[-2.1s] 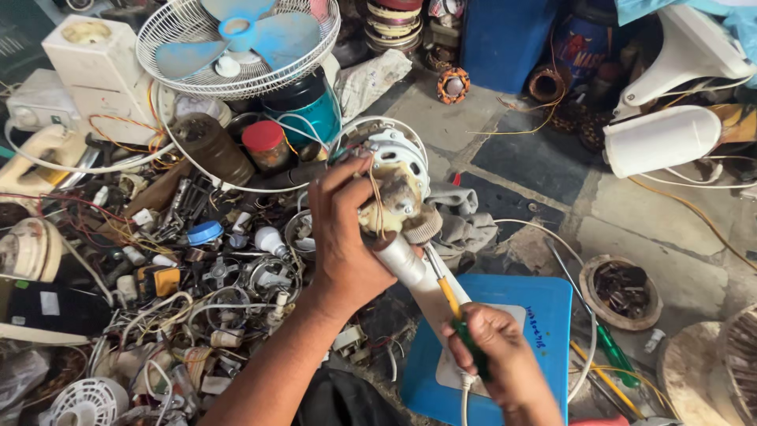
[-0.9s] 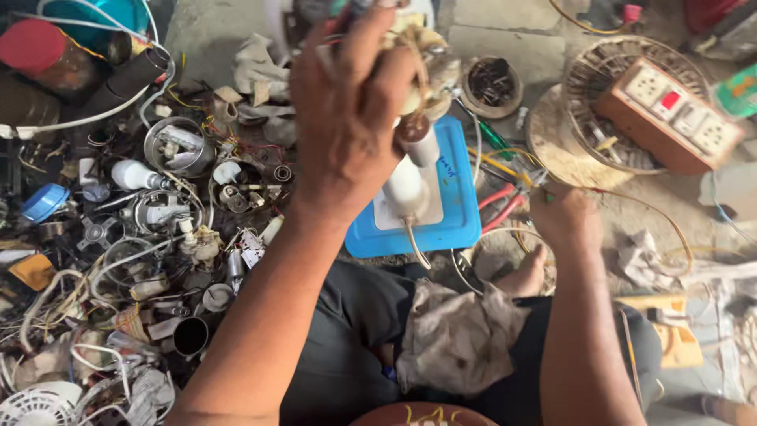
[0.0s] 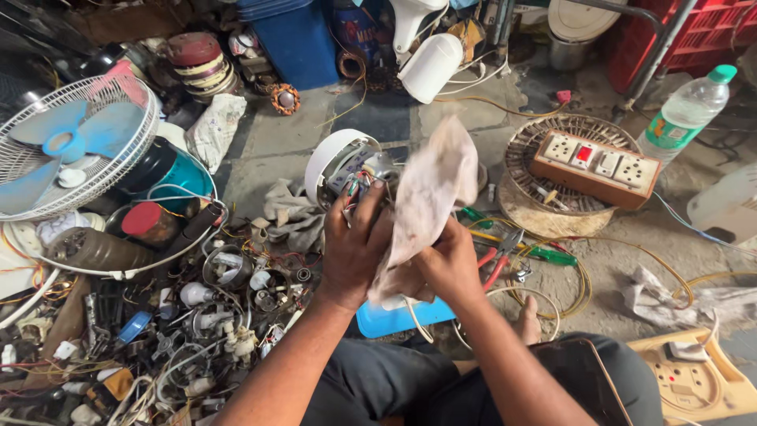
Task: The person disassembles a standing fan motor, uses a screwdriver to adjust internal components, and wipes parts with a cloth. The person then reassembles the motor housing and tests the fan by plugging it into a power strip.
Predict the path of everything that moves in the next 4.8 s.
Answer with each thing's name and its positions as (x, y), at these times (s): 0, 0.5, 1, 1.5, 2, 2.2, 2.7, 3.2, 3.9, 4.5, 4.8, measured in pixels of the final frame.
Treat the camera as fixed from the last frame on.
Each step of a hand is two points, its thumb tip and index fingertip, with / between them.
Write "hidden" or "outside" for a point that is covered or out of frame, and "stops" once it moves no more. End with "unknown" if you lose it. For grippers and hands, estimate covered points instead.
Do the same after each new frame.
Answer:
white fan motor on stand with blue base: (369, 219) (395, 239) (397, 239) (395, 238) (396, 237) (394, 236) (401, 232) (401, 232) (394, 234) stops
stained beige wiping cloth: (426, 201) (508, 256) (463, 207) (444, 220) (463, 275) (454, 243) (435, 344) (393, 294) (436, 399) stops
left hand: (396, 236)/(399, 210) (397, 232)/(393, 208) (402, 223)/(402, 203) (403, 218)/(413, 198) (412, 219)/(421, 201) (404, 223)/(430, 202) (433, 301)/(438, 289) (449, 302)/(463, 275) (447, 286)/(438, 263) (443, 288)/(436, 263) (427, 289)/(418, 265)
right hand: (408, 238)/(409, 219) (498, 228)/(505, 209) (470, 206)/(470, 203) (471, 176)/(461, 163) (496, 249)/(478, 238) (492, 218)/(477, 188) (475, 377)/(453, 340) (545, 319)/(538, 304) (494, 207)/(504, 205) stops

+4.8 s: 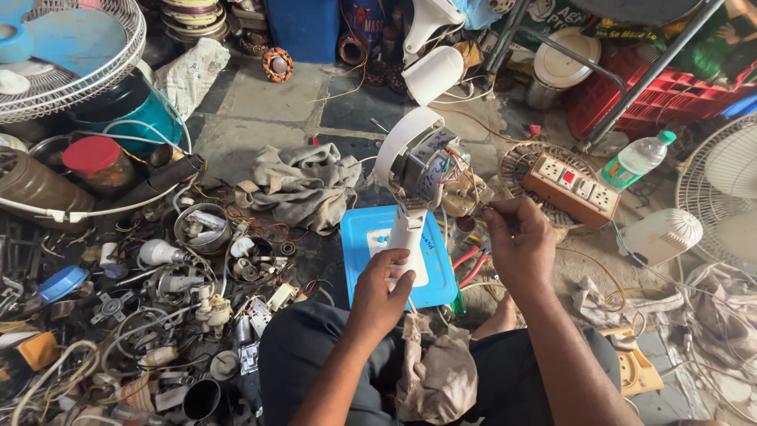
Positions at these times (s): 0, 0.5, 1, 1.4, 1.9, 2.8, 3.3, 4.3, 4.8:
white power cord with plug: (479, 285) (479, 285) (479, 285) (479, 285) (479, 285) (479, 285) (479, 285) (447, 275) (446, 269)
left hand: (413, 276)/(407, 253) (410, 277)/(403, 254) (441, 269)/(426, 236) (444, 282)/(425, 247) (424, 290)/(427, 286) (373, 317)/(376, 307) (402, 338)/(405, 330) (380, 297)/(347, 269) (386, 277)/(372, 252)
right hand: (488, 212)/(496, 210) (483, 215)/(492, 211) (484, 213)/(490, 210) (491, 203)/(489, 207) (480, 241)/(486, 240) (662, 314)/(661, 302) (607, 348)/(621, 359) (450, 315)/(434, 301) (467, 304)/(441, 297)

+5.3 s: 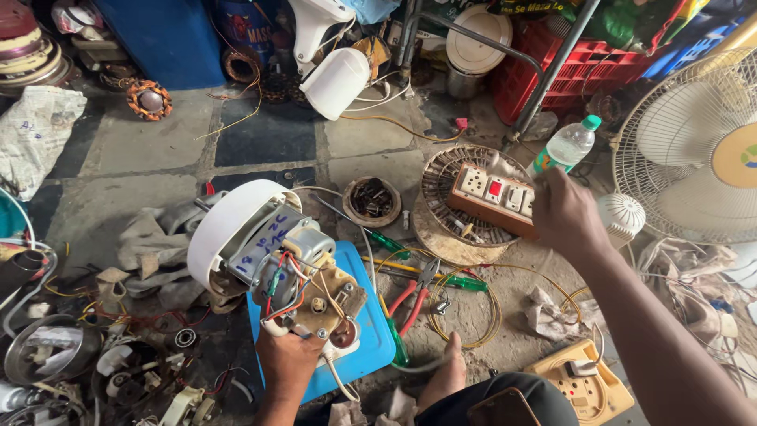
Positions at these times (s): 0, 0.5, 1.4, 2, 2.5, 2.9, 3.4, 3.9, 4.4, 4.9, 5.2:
white fan motor on stand with blue base: (302, 296) (301, 297) (339, 286) (364, 288) (385, 283) (388, 286) (381, 285) (363, 288) (340, 272) (342, 266) (340, 262)
white power cord with plug: (520, 290) (481, 272) (500, 275) stops
left hand: (335, 317)/(291, 296) (339, 330)/(300, 304) (366, 321)/(337, 269) (358, 331)/(347, 280) (357, 338)/(356, 294) (361, 339)/(356, 294) (364, 346)/(351, 292) (345, 333)/(338, 296) (330, 315)/(330, 301) (342, 324)/(324, 308) (341, 326)/(325, 308)
right hand: (535, 181)/(529, 178) (491, 165)/(500, 170) (526, 186)/(535, 168) (521, 165)/(515, 158) (542, 179)/(541, 165) (544, 180)/(546, 165) (534, 188)/(528, 173) (568, 177)/(581, 157) (557, 247)/(557, 233) (552, 255)/(552, 245) (565, 231)/(558, 225)

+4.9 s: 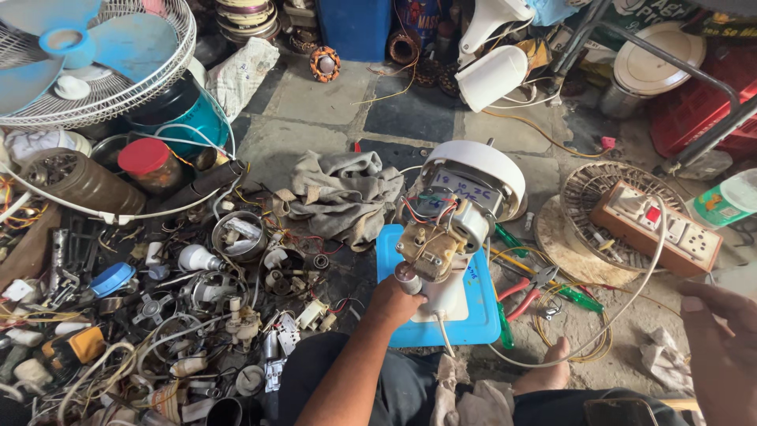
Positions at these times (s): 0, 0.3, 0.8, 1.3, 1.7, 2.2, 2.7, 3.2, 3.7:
white fan motor on stand with blue base: (447, 246) (445, 243) (436, 247) (432, 248) (436, 253) (440, 260) (445, 262) (448, 265) (451, 252)
white power cord with plug: (627, 305) (627, 305) (627, 305) (627, 305) (627, 305) (627, 305) (627, 305) (627, 305) (533, 379)
left hand: (427, 300)/(414, 280) (424, 301)/(414, 280) (419, 306)/(409, 276) (421, 308)/(414, 273) (426, 309)/(418, 276) (413, 308)/(414, 287) (417, 308)/(413, 300) (422, 307)/(419, 287) (396, 271)/(400, 254)
right hand: (688, 298)/(689, 289) (706, 280)/(698, 272) (646, 225)/(651, 194) (634, 219)/(643, 195) (629, 212)/(641, 195) (630, 212)/(638, 197) (625, 209)/(636, 196) (641, 216)/(638, 201) (602, 261)/(601, 236)

